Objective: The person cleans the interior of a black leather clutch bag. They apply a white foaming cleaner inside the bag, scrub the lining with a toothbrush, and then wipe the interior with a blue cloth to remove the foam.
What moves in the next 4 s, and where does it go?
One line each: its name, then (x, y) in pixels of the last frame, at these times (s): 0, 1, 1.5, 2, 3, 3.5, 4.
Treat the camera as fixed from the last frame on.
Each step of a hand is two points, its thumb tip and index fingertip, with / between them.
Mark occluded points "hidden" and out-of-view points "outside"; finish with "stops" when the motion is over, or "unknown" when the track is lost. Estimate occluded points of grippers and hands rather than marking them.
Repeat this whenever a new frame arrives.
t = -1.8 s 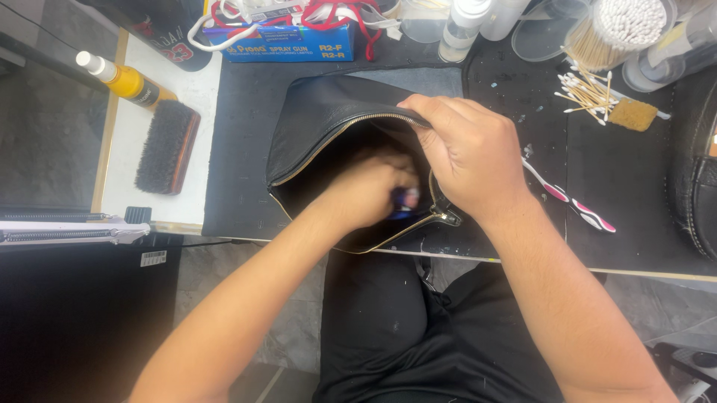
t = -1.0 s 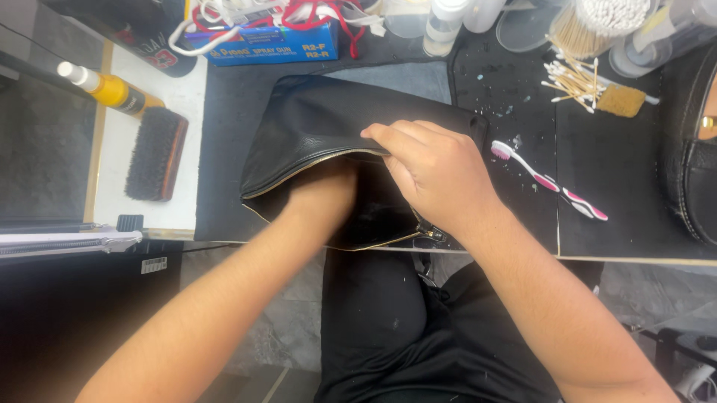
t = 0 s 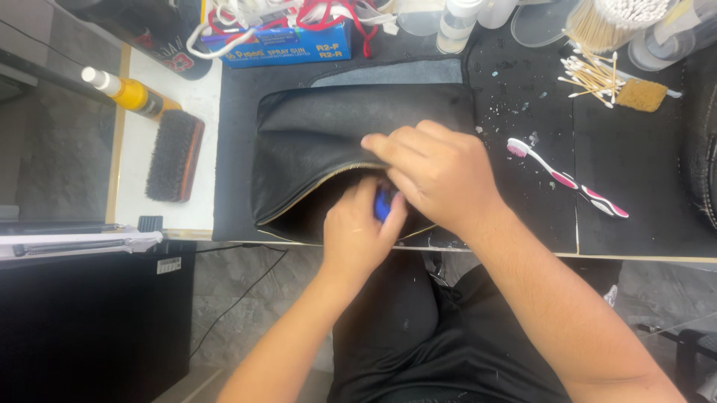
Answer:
blue and grey cloth: (383, 204) hidden hidden hidden hidden (375, 228) (191, 259)
left hand: (399, 200)/(383, 187) (378, 167)/(365, 151) (392, 157)/(381, 145) (416, 157)/(408, 144) (316, 160)/(311, 157) (384, 220)/(369, 224) (144, 246)/(183, 237)
right hand: (392, 166)/(369, 142) (438, 227)/(420, 170) (433, 225)/(455, 157) (405, 242)/(438, 155) (411, 215)/(422, 170) (411, 199)/(420, 166) (457, 117)/(460, 114)

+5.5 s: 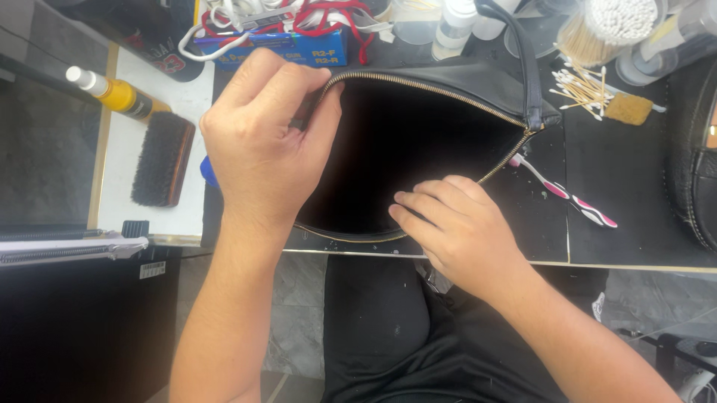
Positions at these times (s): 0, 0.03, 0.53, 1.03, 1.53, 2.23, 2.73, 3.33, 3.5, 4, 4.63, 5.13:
black leather clutch bag: (398, 146) (397, 145) (400, 151) (391, 154) (413, 172) (430, 172) (426, 153) (417, 138) (415, 137) (423, 137) stops
blue and grey cloth: hidden hidden hidden hidden (407, 255) (504, 255) hidden hidden hidden hidden hidden hidden
left hand: (331, 80)/(318, 76) (330, 76)/(316, 72) (331, 89)/(316, 81) (307, 76)/(294, 79) (345, 91)/(325, 92) (380, 138)/(358, 139) (382, 173)/(368, 162) (389, 166)/(376, 157) (387, 166)/(374, 157) (387, 165)/(375, 152) (382, 156)/(370, 148) (375, 152)/(359, 141)
right hand: (411, 232)/(396, 208) (416, 229)/(398, 208) (417, 271)/(423, 260) (426, 199)/(424, 173) (456, 232)/(448, 220) (527, 256)/(549, 261) (414, 159)/(424, 148) (402, 99)/(398, 93) (386, 111)/(372, 110) (327, 182)/(318, 179) (360, 226)/(369, 179) (327, 132)/(309, 134)

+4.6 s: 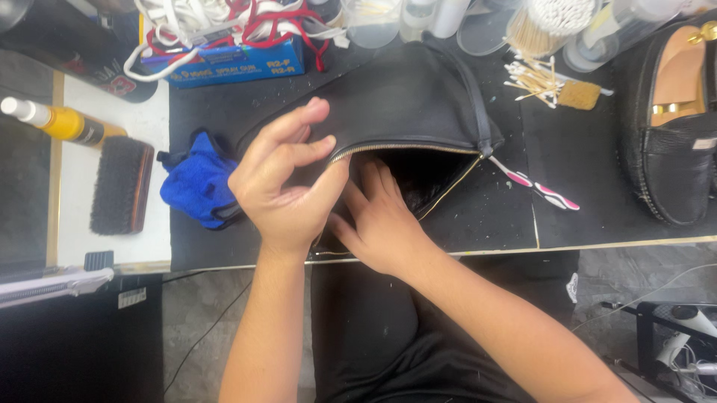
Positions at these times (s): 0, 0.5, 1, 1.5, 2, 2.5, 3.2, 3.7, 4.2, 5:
black leather clutch bag: (381, 129) (379, 129) (359, 136) (363, 143) (366, 145) (371, 147) (365, 141) (371, 139) (367, 146) (377, 150)
blue and grey cloth: hidden hidden hidden hidden hidden hidden (475, 235) (400, 186) (374, 263) (415, 227)
left hand: (343, 151)/(329, 144) (336, 148)/(319, 138) (339, 165)/(322, 159) (365, 189)/(345, 162) (366, 187)/(333, 165) (384, 205)/(362, 177) (304, 92)/(245, 60) (355, 158)/(322, 130) (378, 196)/(352, 172) (386, 207)/(357, 169)
right hand: (335, 224)/(338, 178) (292, 135)/(274, 139) (347, 227)/(339, 214) (358, 164)/(359, 142) (365, 202)/(359, 189) (390, 180)/(391, 164) (511, 247)/(480, 238) (421, 209)/(414, 187) (375, 262)/(369, 248) (422, 212)/(429, 206)

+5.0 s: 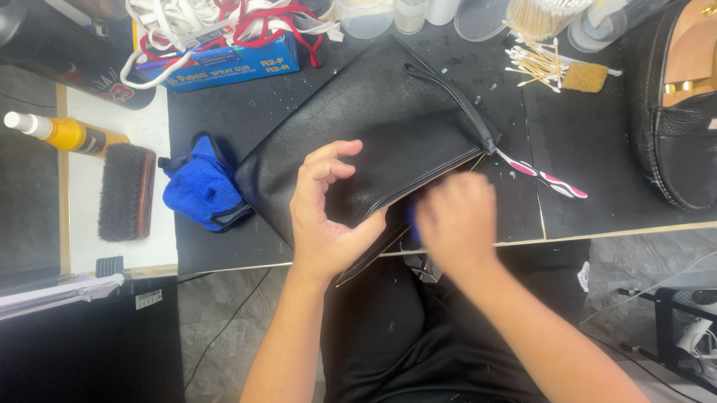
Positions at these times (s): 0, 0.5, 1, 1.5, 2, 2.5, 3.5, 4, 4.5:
black leather clutch bag: (370, 146) (377, 149) (363, 157) (386, 163) (343, 128) (331, 138) (351, 162) stops
blue and grey cloth: (414, 222) (516, 195) (509, 188) (536, 175) (549, 179) stops
left hand: (383, 203)/(349, 166) (309, 114)/(301, 99) (288, 111)/(279, 87) (279, 107)/(270, 85) (190, 46)/(232, 61) (235, 173)/(213, 155) (280, 160)/(229, 149) (274, 168)/(238, 142) (302, 161)/(302, 136)
right hand: (423, 205)/(429, 198) (523, 185)/(538, 177) (499, 186)/(542, 170) (477, 161)/(556, 130) (458, 97)/(477, 67) (440, 127)/(464, 95) (423, 136)/(455, 98) (426, 142)/(448, 97) (397, 154)/(397, 119)

